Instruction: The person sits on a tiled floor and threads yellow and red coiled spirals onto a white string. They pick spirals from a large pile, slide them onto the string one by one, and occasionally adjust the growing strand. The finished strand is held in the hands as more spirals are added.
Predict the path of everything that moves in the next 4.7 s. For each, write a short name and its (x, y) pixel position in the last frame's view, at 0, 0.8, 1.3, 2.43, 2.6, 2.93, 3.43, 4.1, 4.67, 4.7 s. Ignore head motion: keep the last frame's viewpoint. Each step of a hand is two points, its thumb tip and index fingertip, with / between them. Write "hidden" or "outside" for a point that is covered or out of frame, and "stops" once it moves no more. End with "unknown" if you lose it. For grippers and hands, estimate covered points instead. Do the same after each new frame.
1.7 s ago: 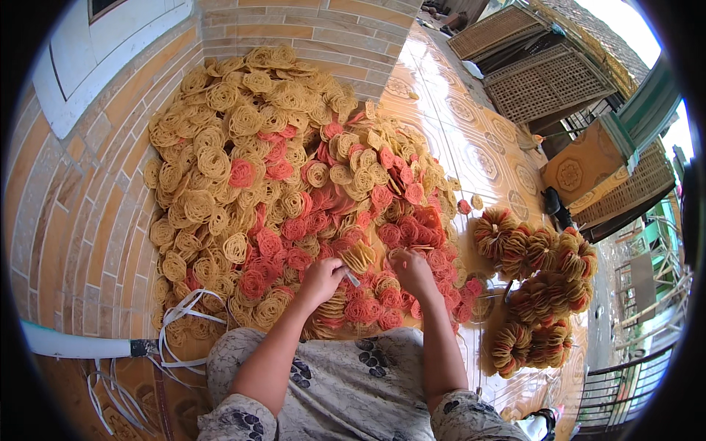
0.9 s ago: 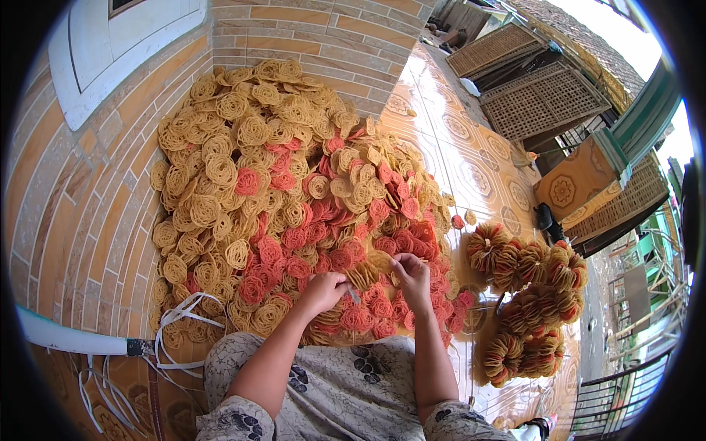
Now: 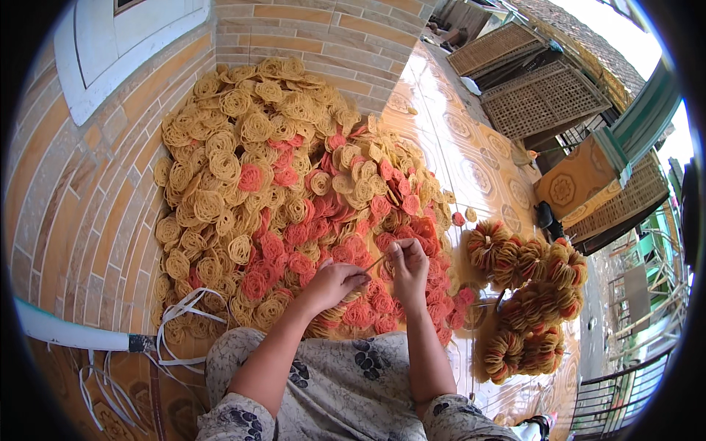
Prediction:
red coiled spiral: hidden (378, 245) (332, 264) (335, 262) (336, 263) hidden hidden hidden hidden hidden
yellow coiled spiral: hidden hidden hidden hidden (360, 254) (359, 235) (358, 234) (361, 234) (349, 249) (341, 255)
left hand: (365, 280)/(365, 278) (353, 280)/(354, 288) (335, 269)/(338, 275) (338, 270)/(340, 276) (337, 270)/(338, 279) (341, 274)/(341, 282) stops
right hand: (392, 245)/(391, 250) (390, 247)/(389, 249) (357, 246)/(365, 239) (369, 262)/(378, 250) (362, 256)/(368, 244) (373, 239)/(372, 240) (374, 236)/(373, 236) (378, 236)/(376, 235) (368, 248)/(364, 243) (364, 252)/(360, 246)

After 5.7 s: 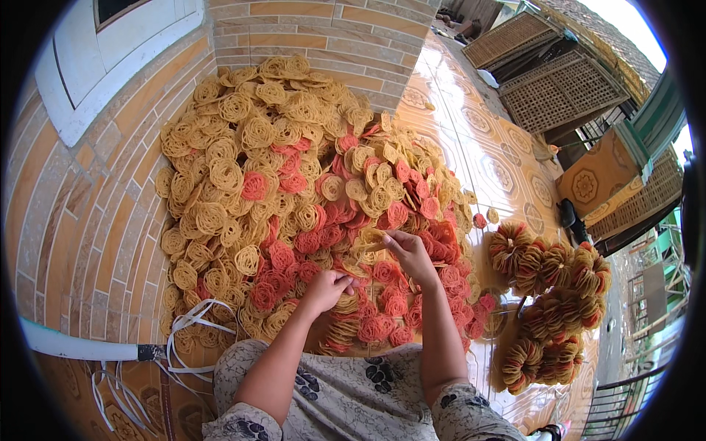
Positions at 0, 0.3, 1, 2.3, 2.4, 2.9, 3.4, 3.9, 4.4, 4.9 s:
yellow coiled spiral: hidden hidden hidden (381, 261) (381, 261) (383, 261) (378, 236) hidden hidden hidden
yellow coiled spiral: hidden hidden hidden hidden hidden hidden hidden (381, 263) (369, 237) (378, 234)
right hand: (385, 236)/(381, 236) (388, 231)/(380, 232) (375, 255)/(388, 255) (389, 237)/(386, 235) (386, 238)/(384, 234) (384, 252)/(386, 247) (394, 226)/(378, 232) (380, 261)/(382, 251) (383, 233)/(382, 234) (385, 231)/(383, 226)

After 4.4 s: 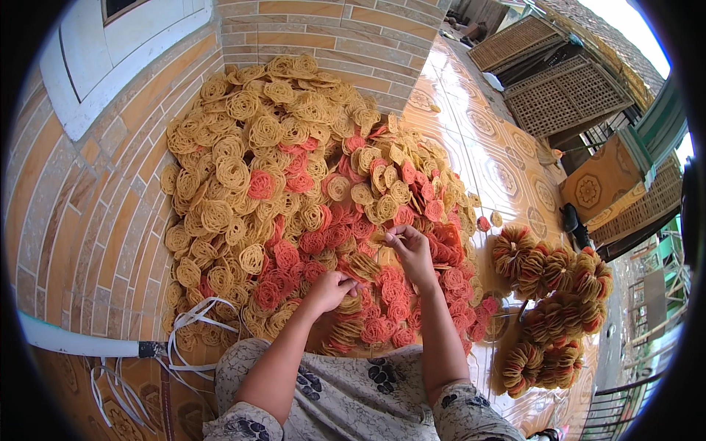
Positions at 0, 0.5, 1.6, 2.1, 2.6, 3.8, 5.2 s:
left hand: (356, 281)/(358, 286) (355, 281)/(357, 287) (353, 278)/(355, 283) (350, 276)/(352, 282) (348, 277)/(347, 289) (349, 276)/(351, 283) (367, 284)/(361, 262)
right hand: (388, 234)/(387, 236) (390, 232)/(388, 227) (386, 236)/(386, 234) (379, 245)/(379, 233) (372, 255)/(375, 242) (379, 259)/(381, 251) (392, 244)/(406, 243)

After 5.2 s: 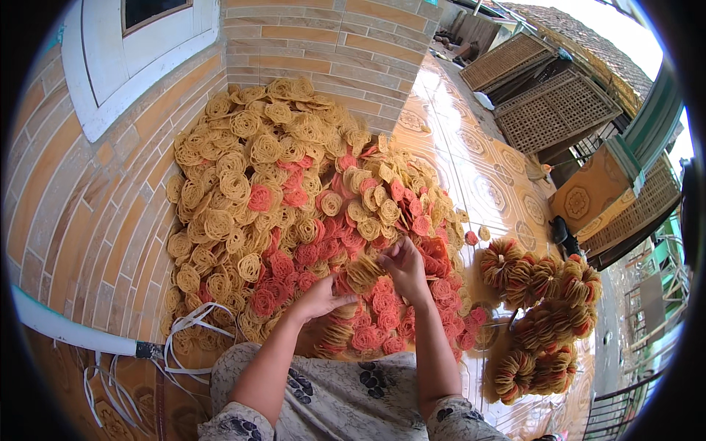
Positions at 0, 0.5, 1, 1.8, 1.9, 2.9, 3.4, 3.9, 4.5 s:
white string threaded with spirals: (344, 304) (349, 310) (376, 336) (392, 317) (403, 319) (386, 382) (401, 368) (392, 373) (391, 376)
left hand: (358, 293)/(352, 273) (367, 292)/(345, 272) (316, 319)/(303, 301) (297, 328)/(297, 326) (297, 326)/(294, 326) (394, 393)/(385, 351) (387, 378)/(382, 345) (397, 381)/(391, 351) (267, 301)/(281, 308)
right hand: (381, 255)/(394, 254) (397, 278)/(412, 280) (427, 285)/(436, 302) (460, 275)/(462, 284) (476, 272)/(482, 287) (412, 364)/(430, 382) (455, 351)/(460, 370) (445, 347)/(452, 364) (471, 361)/(475, 389)

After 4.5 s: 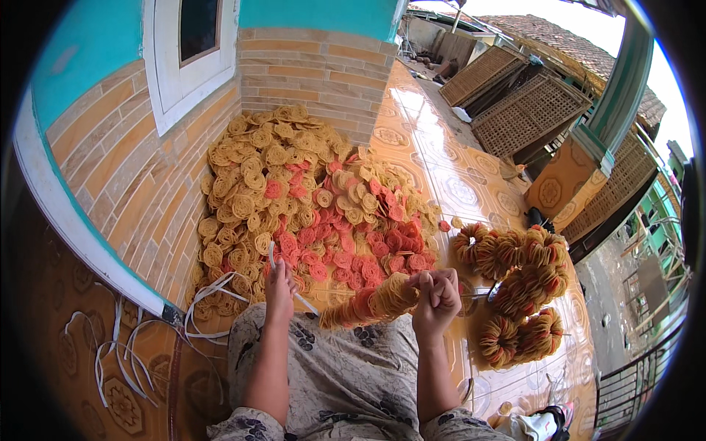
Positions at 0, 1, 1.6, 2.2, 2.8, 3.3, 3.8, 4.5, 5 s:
white string threaded with spirals: (372, 304) (375, 284) (371, 297) (372, 294) (368, 277) (358, 278) (376, 283) (371, 286) (357, 287)
left hand: (278, 260)/(288, 268) (365, 303)/(358, 275) (340, 317)/(335, 289) (356, 302)/(350, 271) (345, 300)/(340, 282) (255, 272)/(265, 274) (325, 251)/(326, 249) (373, 291)/(361, 262) (369, 275)/(366, 258)
right hand: (425, 276)/(435, 302) (409, 257)/(415, 271) (419, 280)/(427, 282) (411, 274)/(416, 276) (397, 259)/(398, 257) (410, 232)/(411, 229) (415, 219)/(413, 214) (394, 244)/(394, 241) (387, 242)/(388, 239)

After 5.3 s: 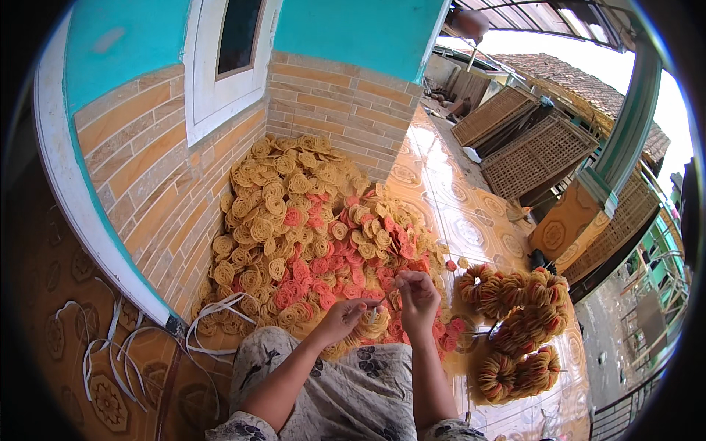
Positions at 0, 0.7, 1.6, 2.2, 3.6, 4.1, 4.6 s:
white string threaded with spirals: (367, 327) (330, 327) (339, 333) (340, 333) hidden (343, 332) (339, 331)
yellow coiled spiral: hidden hidden (366, 274) (347, 299) hidden hidden hidden
left hand: (376, 312)/(380, 306) (334, 290)/(338, 292) (348, 304)/(347, 304) (349, 305)/(347, 304) unknown
right hand: (400, 279)/(401, 276) (355, 255)/(356, 235) (374, 281)/(369, 274) (375, 278)/(377, 278) (374, 283)/(378, 282) (369, 301)/(372, 293) (362, 276)/(361, 263)

